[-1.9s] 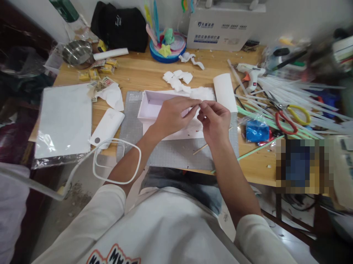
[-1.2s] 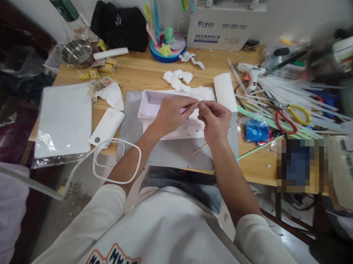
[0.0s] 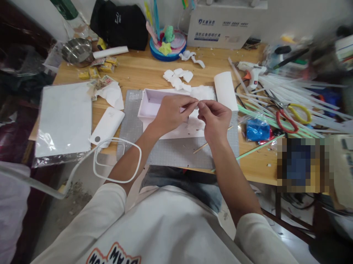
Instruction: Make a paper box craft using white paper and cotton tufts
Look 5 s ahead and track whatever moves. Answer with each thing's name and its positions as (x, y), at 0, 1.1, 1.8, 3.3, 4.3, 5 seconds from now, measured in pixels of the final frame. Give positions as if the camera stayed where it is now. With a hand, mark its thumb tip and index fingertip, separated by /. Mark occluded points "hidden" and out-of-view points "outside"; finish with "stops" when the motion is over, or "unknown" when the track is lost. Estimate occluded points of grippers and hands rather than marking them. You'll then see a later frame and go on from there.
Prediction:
left hand: (198, 103)/(200, 106) (198, 104)/(197, 107) (198, 104)/(198, 105) (200, 104)/(199, 106) (199, 103)/(198, 105) (198, 100)/(194, 100)
right hand: (198, 101)/(197, 104) (197, 104)/(198, 108) (199, 105)/(198, 110) (198, 103)/(197, 107) (199, 103)/(198, 108) (203, 104)/(204, 109)

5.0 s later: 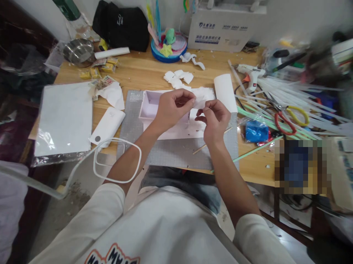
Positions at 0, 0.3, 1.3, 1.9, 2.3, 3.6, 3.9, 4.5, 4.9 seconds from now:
thin white tissue scrap: (199, 103) (198, 106) (194, 106) (172, 109) (168, 111) stops
white tissue piece: (186, 87) (186, 87) (186, 87) (186, 87) (186, 87) (186, 87) (181, 84) (181, 85) (181, 82)
left hand: (198, 101)/(194, 101) (200, 105)/(197, 104) (195, 105)/(194, 103) (170, 103)/(174, 106) (167, 92)/(168, 95) (180, 86)/(180, 89) (182, 82)/(183, 83) (180, 82)/(181, 84) (178, 76)/(182, 75)
right hand: (203, 105)/(204, 110) (202, 103)/(199, 109) (197, 104)/(195, 110) (200, 103)/(196, 106) (201, 103)/(196, 106) (199, 104)/(195, 107) stops

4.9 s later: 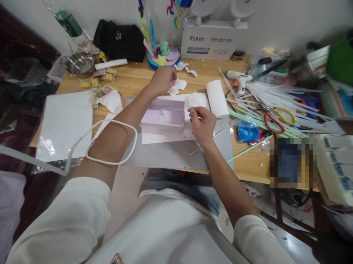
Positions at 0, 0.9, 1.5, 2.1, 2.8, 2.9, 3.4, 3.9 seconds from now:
white tissue piece: (174, 89) (184, 86) (186, 88) (194, 101) (188, 101) stops
left hand: (173, 83)/(176, 82) (191, 89)/(187, 85) (189, 89)/(185, 92) (204, 105)/(191, 108) (198, 99)/(186, 107) (198, 98)/(185, 107) (196, 99)/(189, 103) (197, 97)/(188, 104)
right hand: (191, 110)/(188, 111) (189, 85)/(191, 80) (203, 112)/(205, 106) (201, 102)/(200, 100) (198, 100)/(194, 101) (196, 101)/(193, 103) (197, 99)/(195, 108) (194, 101)/(194, 105)

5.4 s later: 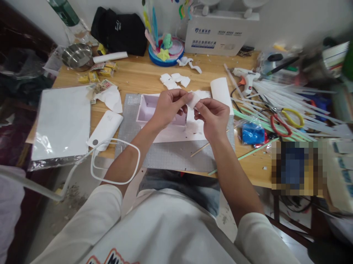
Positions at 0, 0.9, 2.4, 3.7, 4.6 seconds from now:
left hand: (199, 91)/(190, 101) (193, 101)/(195, 100) (192, 102)/(200, 100) (191, 104)/(198, 100) (197, 108)/(199, 103)

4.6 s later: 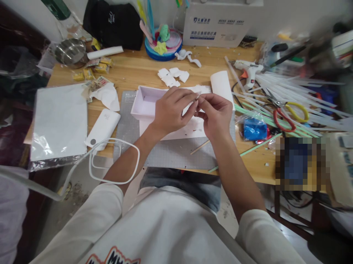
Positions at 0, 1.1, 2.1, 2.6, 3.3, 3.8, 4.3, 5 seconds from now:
white tissue piece: (198, 96) (198, 94) (196, 99) (198, 96) (195, 98) (194, 101) (193, 100) (191, 99)
translucent white tissue layer: hidden hidden hidden hidden (184, 95) (166, 106) (168, 105) hidden
left hand: (197, 104)/(199, 98) (183, 85)/(180, 86) (196, 98)/(196, 100) (199, 97)/(194, 98) (186, 91)/(183, 94) (168, 103)/(169, 102) (169, 108)/(169, 104) (184, 80)/(179, 94)
right hand: (196, 97)/(198, 100) (206, 94)/(208, 100) (198, 99)/(198, 102) (199, 100)/(200, 90) (206, 94)/(199, 101) (199, 96)/(197, 96) (197, 97)/(196, 98) (189, 102)/(197, 88)

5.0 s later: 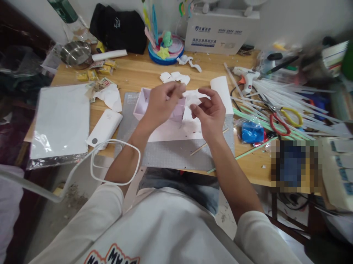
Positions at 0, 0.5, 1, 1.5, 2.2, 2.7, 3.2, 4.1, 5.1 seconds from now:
left hand: (186, 83)/(181, 96) (194, 100)/(191, 98) (192, 98)/(189, 95) (196, 103)/(195, 98) (196, 103)/(194, 95) (195, 105)/(191, 103) (193, 101)/(189, 95) (194, 102)/(188, 98) (189, 102)/(195, 103)
right hand: (191, 104)/(198, 92) (193, 102)/(196, 98) (203, 95)/(197, 100) (196, 98)/(195, 106) (194, 100)/(194, 107) (187, 105)/(192, 109) (194, 102)/(193, 97) (191, 104)/(192, 103) (194, 103)/(194, 104)

